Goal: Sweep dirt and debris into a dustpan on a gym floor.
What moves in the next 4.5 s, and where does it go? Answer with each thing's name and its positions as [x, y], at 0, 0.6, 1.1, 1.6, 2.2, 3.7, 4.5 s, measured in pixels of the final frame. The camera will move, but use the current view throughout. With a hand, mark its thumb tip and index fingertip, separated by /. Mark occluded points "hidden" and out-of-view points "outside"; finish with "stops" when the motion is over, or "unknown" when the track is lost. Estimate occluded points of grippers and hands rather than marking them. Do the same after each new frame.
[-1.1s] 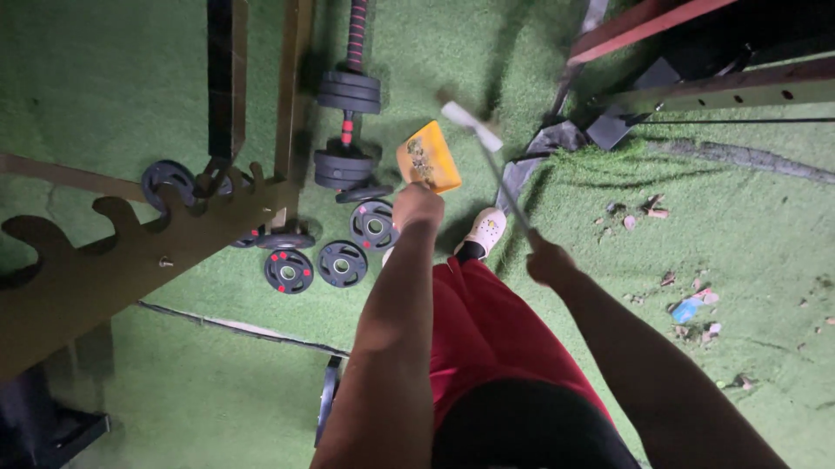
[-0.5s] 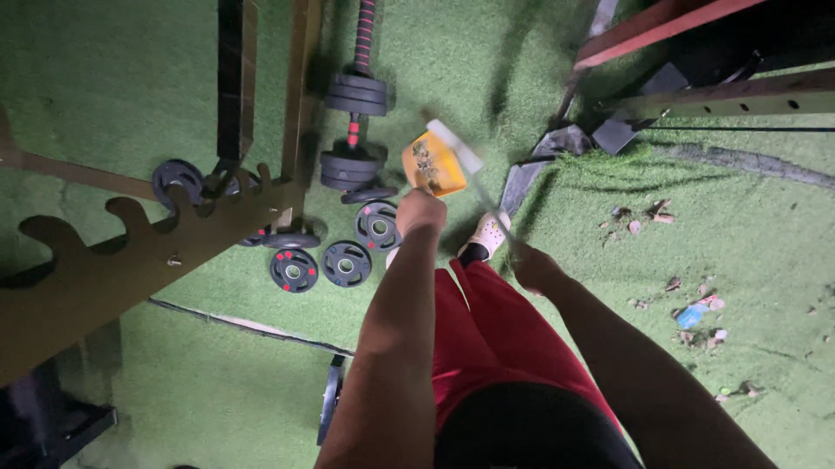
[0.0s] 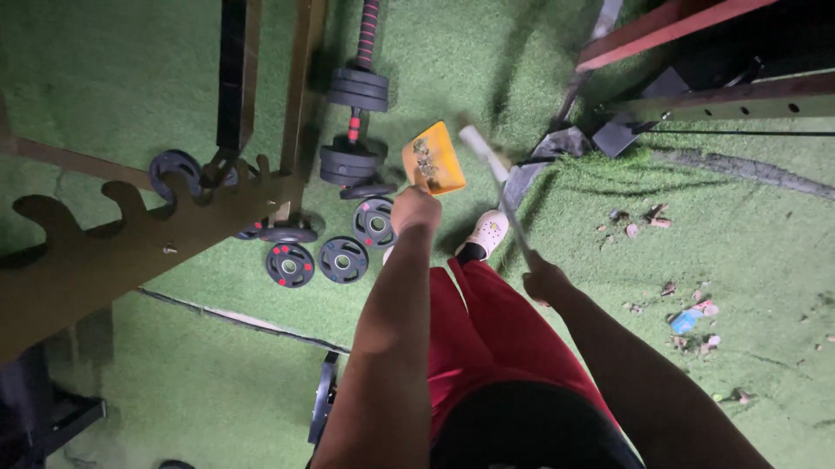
yellow long-handled dustpan: [432, 160] [432, 169] [419, 127] [402, 93] [391, 84] [410, 85] outside
white broom with grey handle: [501, 190] [474, 173] [589, 77] [573, 22] [469, 36] [495, 63] outside
left hand: [425, 195]/[424, 198] [410, 199]/[403, 204] [402, 184]/[400, 183] [402, 114]/[407, 135] [412, 119]/[413, 126] [400, 150]/[400, 144] outside
right hand: [527, 276]/[531, 254] [522, 250]/[522, 237] [602, 104]/[609, 111] [514, 13]/[523, 16] [567, 76]/[564, 68] [571, 142]/[579, 139] [640, 35]/[641, 41]

